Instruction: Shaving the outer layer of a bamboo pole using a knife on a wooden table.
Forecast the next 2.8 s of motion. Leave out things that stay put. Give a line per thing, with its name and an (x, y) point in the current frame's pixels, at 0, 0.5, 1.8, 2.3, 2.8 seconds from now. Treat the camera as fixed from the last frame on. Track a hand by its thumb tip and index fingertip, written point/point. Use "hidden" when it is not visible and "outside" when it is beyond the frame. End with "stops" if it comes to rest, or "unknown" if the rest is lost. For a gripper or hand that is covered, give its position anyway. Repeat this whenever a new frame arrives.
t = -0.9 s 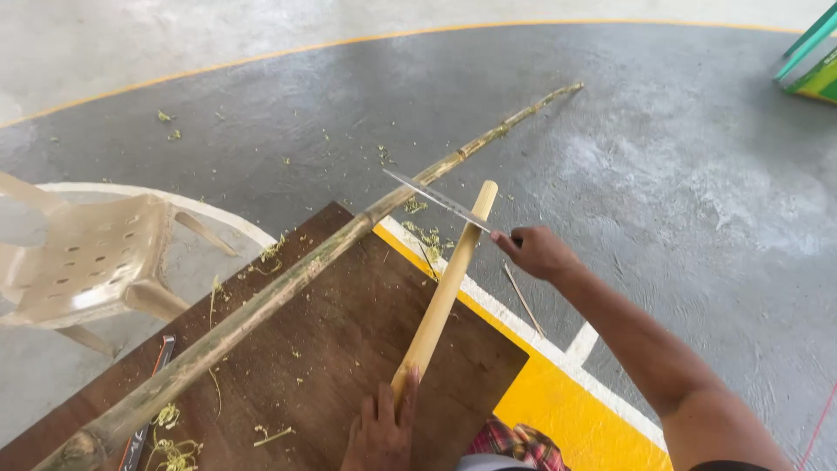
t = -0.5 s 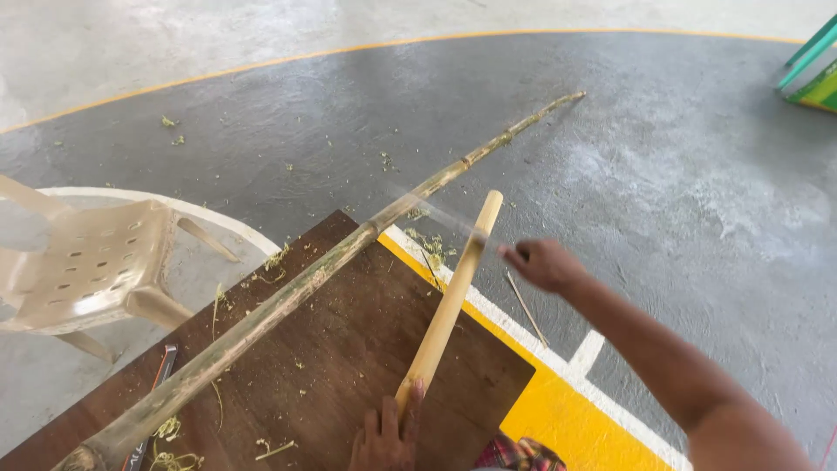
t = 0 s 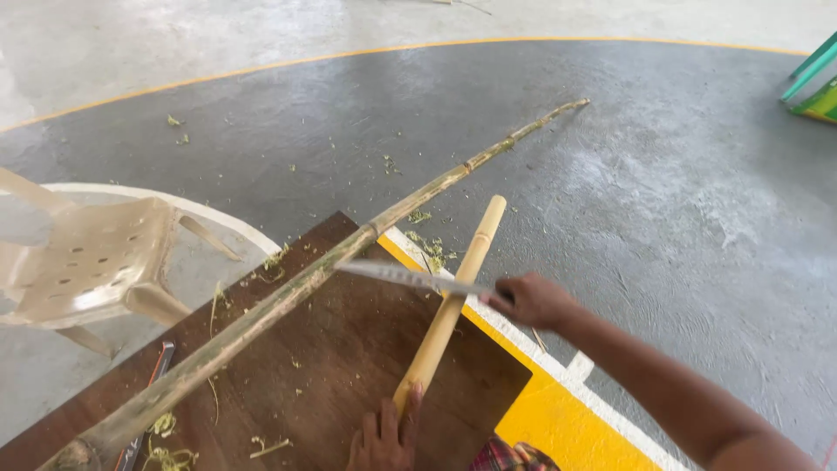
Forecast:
long knife: (438, 283) (534, 217) (458, 265) (431, 301) (504, 230)
left hand: (389, 417)/(412, 385) (396, 428)/(414, 388) (400, 429)/(389, 375) stops
right hand: (486, 284)/(507, 290) (533, 231)/(536, 264) (495, 288)/(516, 301) (485, 304)/(505, 306) (522, 252)/(535, 276)

